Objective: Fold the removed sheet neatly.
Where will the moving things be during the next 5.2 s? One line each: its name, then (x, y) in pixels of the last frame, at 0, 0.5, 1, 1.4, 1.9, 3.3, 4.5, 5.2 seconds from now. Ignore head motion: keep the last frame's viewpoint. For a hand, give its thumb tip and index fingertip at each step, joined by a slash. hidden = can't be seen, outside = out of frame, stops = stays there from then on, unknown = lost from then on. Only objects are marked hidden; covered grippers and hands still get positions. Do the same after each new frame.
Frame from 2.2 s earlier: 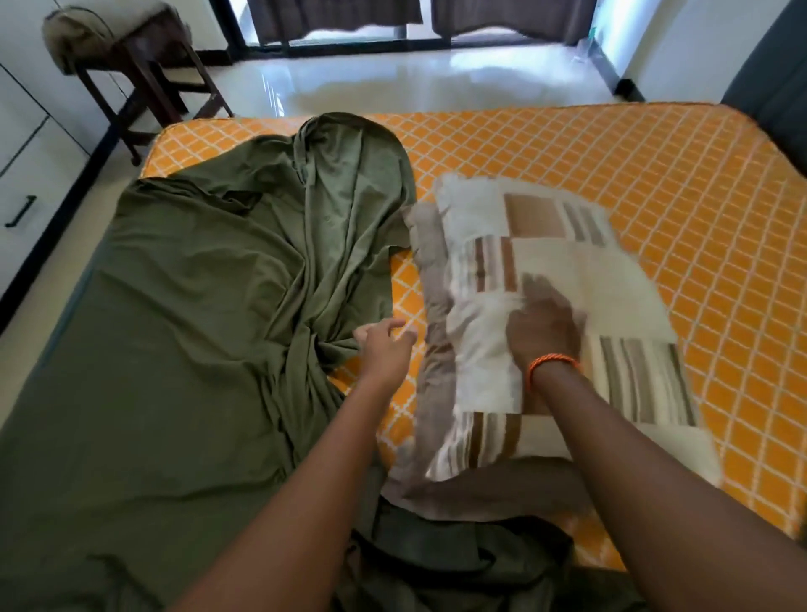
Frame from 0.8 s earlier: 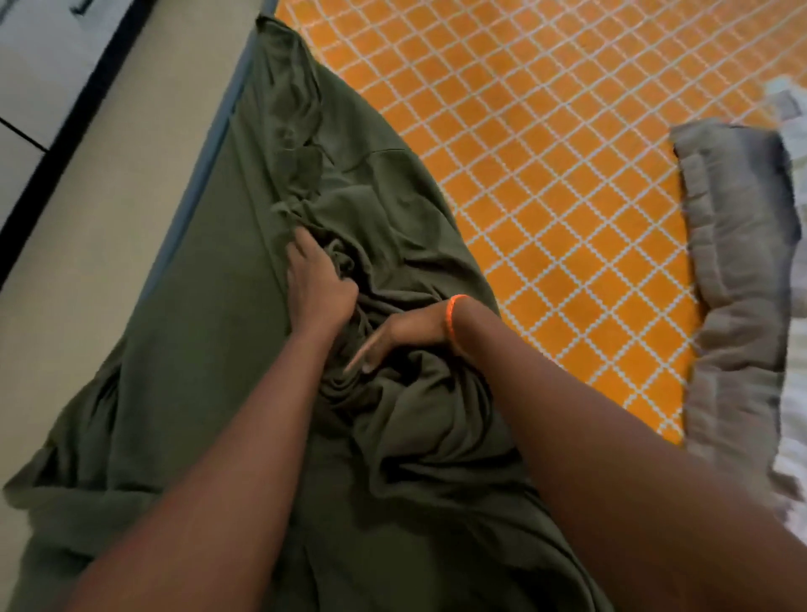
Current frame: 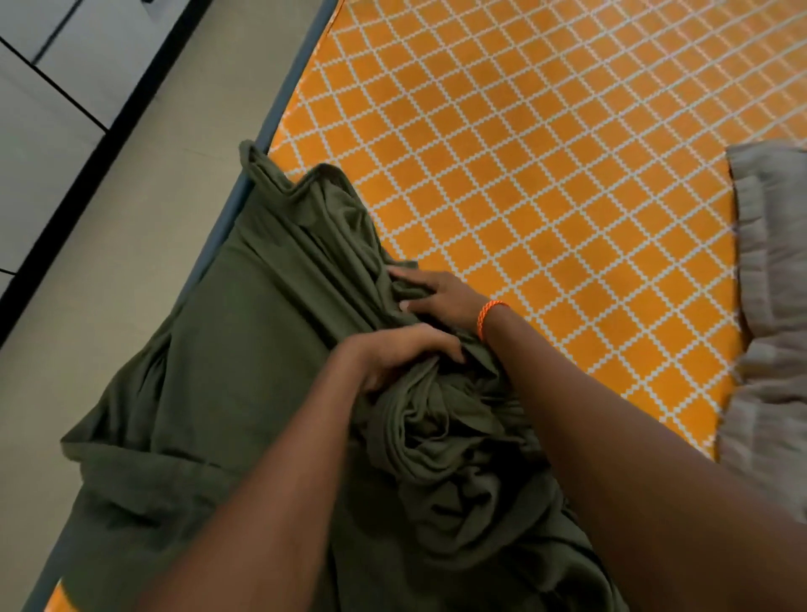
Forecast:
olive green bed sheet: (366, 423) (360, 487) (394, 602) outside outside outside stops
cream and brown patchwork pillow: outside outside outside outside outside outside (471, 192) (545, 213)
plain grey pillow: (772, 315) (772, 315) (772, 315) (772, 315) (772, 315) (772, 315) (772, 315) outside
left hand: (462, 376)/(471, 384) (358, 318)/(369, 325) (380, 378)/(349, 406) (488, 583)/(506, 607) outside/(577, 538) outside (500, 274)/(498, 252) outside
right hand: (407, 307)/(390, 275) (378, 379)/(368, 380) (477, 406)/(466, 418) (494, 462)/(489, 478) (616, 530)/(628, 557) outside (590, 253)/(560, 240) outside

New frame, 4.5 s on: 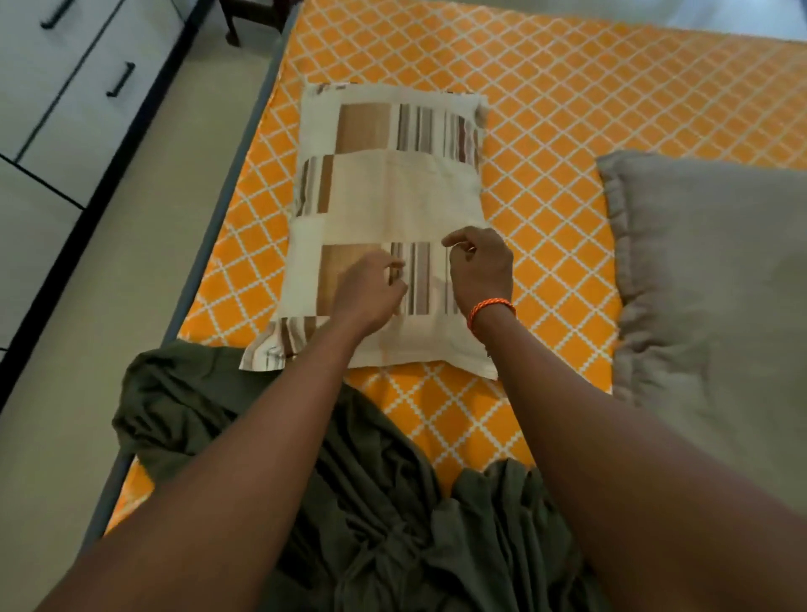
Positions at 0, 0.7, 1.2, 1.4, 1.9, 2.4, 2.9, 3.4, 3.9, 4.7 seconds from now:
olive green bed sheet: (372, 505) (372, 505) (372, 505) (372, 505) (372, 505) (372, 505) (492, 592) (460, 545) (424, 554) outside
cream and brown patchwork pillow: (385, 221) (281, 365) stops
plain grey pillow: (719, 315) outside (751, 346) (712, 320) (463, 193) (406, 215) (401, 209) stops
left hand: (405, 279)/(405, 263) (744, 349)/(669, 333) (755, 362)/(705, 330) (722, 318)/(698, 291) (442, 168)/(397, 145) (437, 370)/(444, 355) (500, 603)/(492, 560) outside outside outside
right hand: (466, 254)/(443, 247) (763, 354)/(800, 323) outside outside (584, 188)/(622, 183) (500, 355)/(525, 319) outside outside (410, 589)/(454, 492) outside

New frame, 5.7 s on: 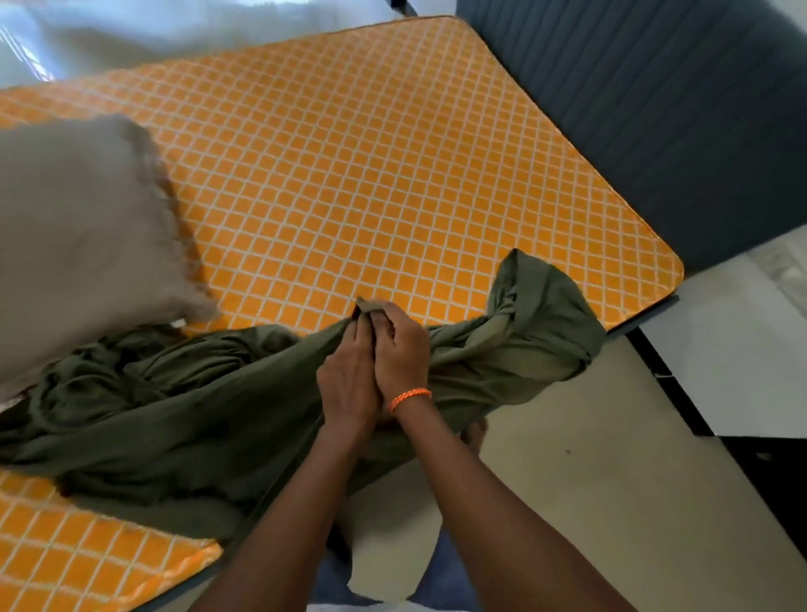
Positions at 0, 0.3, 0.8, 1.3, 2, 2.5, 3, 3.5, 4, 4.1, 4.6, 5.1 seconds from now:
olive green bed sheet: (271, 410) (384, 323) (412, 348) (423, 344) (353, 336) (300, 338) (275, 377) (269, 387) (342, 359) (348, 336) (446, 153) outside
left hand: (375, 343)/(364, 315) (481, 221)/(473, 194) (472, 269)/(461, 278) (477, 299)/(485, 307) (416, 253)/(425, 290) (317, 192)/(328, 238) (299, 253)/(331, 257) (313, 228)/(341, 247) (313, 37)/(317, 104) outside/(333, 66) outside unknown
right hand: (378, 308)/(368, 298) (494, 192)/(485, 182) (534, 343)/(526, 339) (555, 309)/(561, 303) (503, 214)/(486, 237) (330, 156)/(327, 139) (337, 276)/(308, 236) (366, 263)/(351, 237) (356, 148)/(361, 138) (362, 131)/(365, 117) outside unknown

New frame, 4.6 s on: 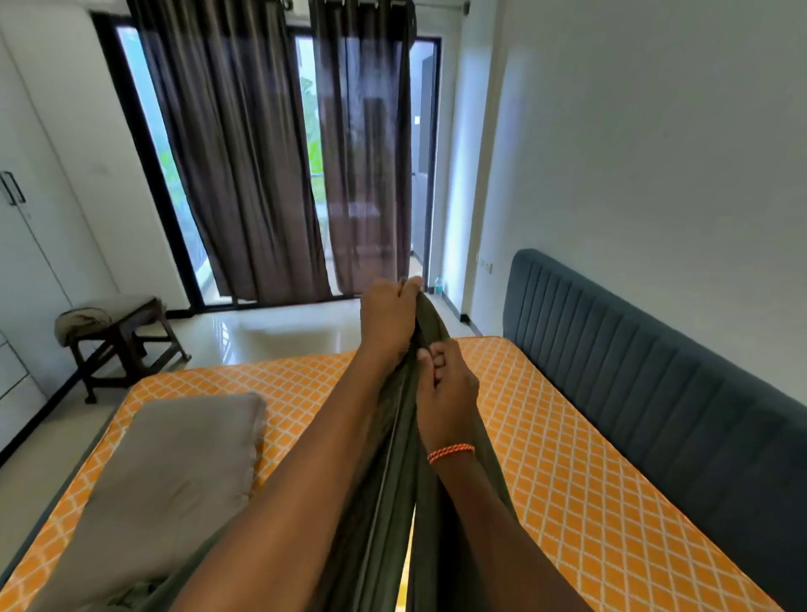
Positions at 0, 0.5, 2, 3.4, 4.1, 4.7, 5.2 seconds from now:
olive green bed sheet: (397, 505) (416, 323) (413, 398) (447, 417) (431, 419) (430, 292) (424, 321)
left hand: (415, 279)/(407, 315) (411, 6)/(412, 59) (395, 159)/(393, 197) (373, 226)/(378, 252) (341, 260)/(345, 255) (270, 159)/(271, 154) (249, 166)/(248, 162)
right hand: (426, 350)/(426, 358) (455, 110)/(451, 123) (457, 317)/(452, 332) (555, 387)/(547, 397) (551, 357)/(543, 368) (569, 120)/(563, 137) (519, 191)/(530, 206)

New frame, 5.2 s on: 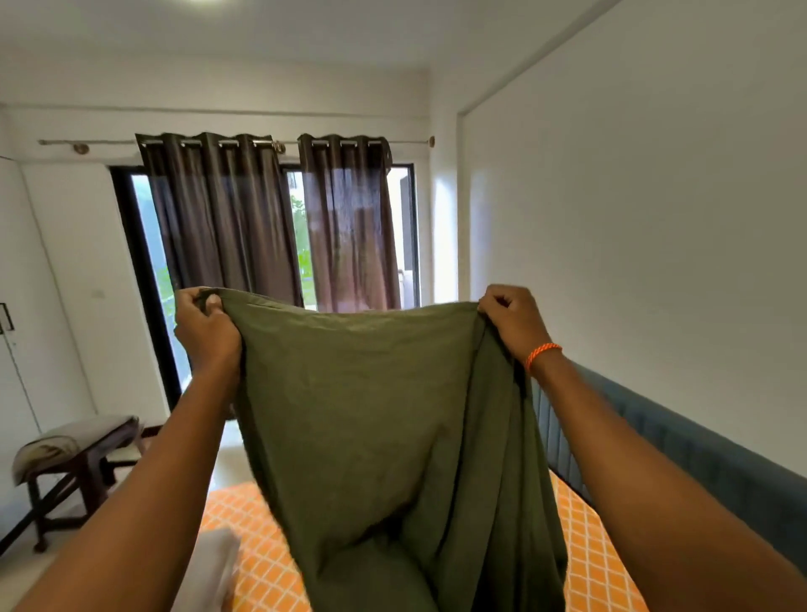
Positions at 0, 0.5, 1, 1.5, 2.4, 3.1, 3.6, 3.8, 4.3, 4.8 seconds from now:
olive green bed sheet: (397, 454) (418, 591) outside outside outside outside outside outside outside outside
left hand: (205, 301)/(206, 296) (266, 437)/(277, 419) (345, 516)/(373, 505) (370, 525)/(372, 547) (340, 472)/(342, 483) (330, 471)/(332, 481) (353, 471)/(356, 483) (363, 471)/(366, 482) (388, 479)/(391, 491) (379, 478)/(382, 488)
right hand: (483, 304)/(497, 319) (503, 454)/(509, 465) (408, 513)/(419, 517) (382, 526)/(384, 536) (449, 607)/outside outside outside outside/(424, 605) (414, 561)/(429, 574) (448, 607)/outside

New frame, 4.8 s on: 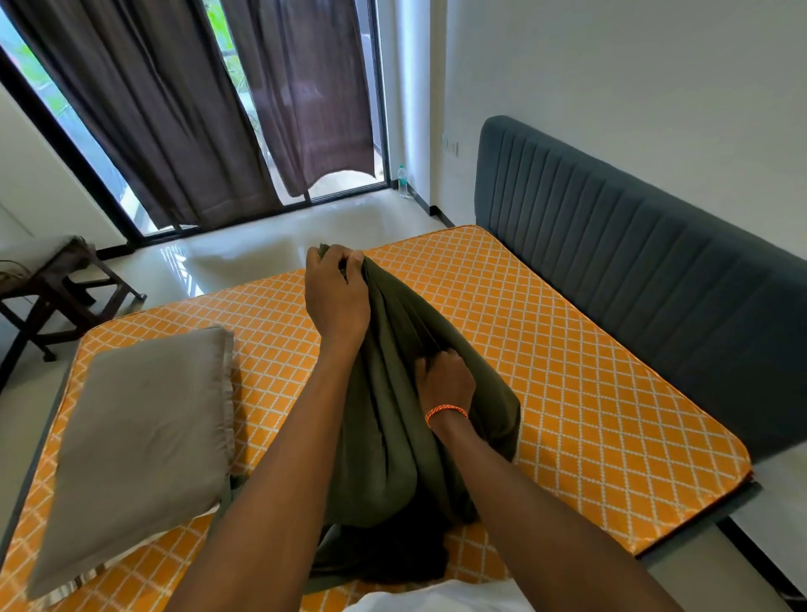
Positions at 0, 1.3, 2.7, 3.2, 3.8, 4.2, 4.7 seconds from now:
olive green bed sheet: (397, 435) (399, 428) (405, 408) (412, 405) (420, 404) (425, 389) (421, 377)
left hand: (350, 253)/(355, 263) (323, 239)/(326, 251) (313, 198)/(315, 214) (340, 200)/(342, 216) (376, 190)/(378, 203) (377, 171)/(379, 186) (400, 179)/(401, 192)
right hand: (426, 357)/(430, 371) (477, 403)/(478, 422) (470, 405)/(468, 399) (450, 413)/(439, 417) (432, 360)/(457, 374) (471, 334)/(470, 329) (445, 237)/(452, 231)

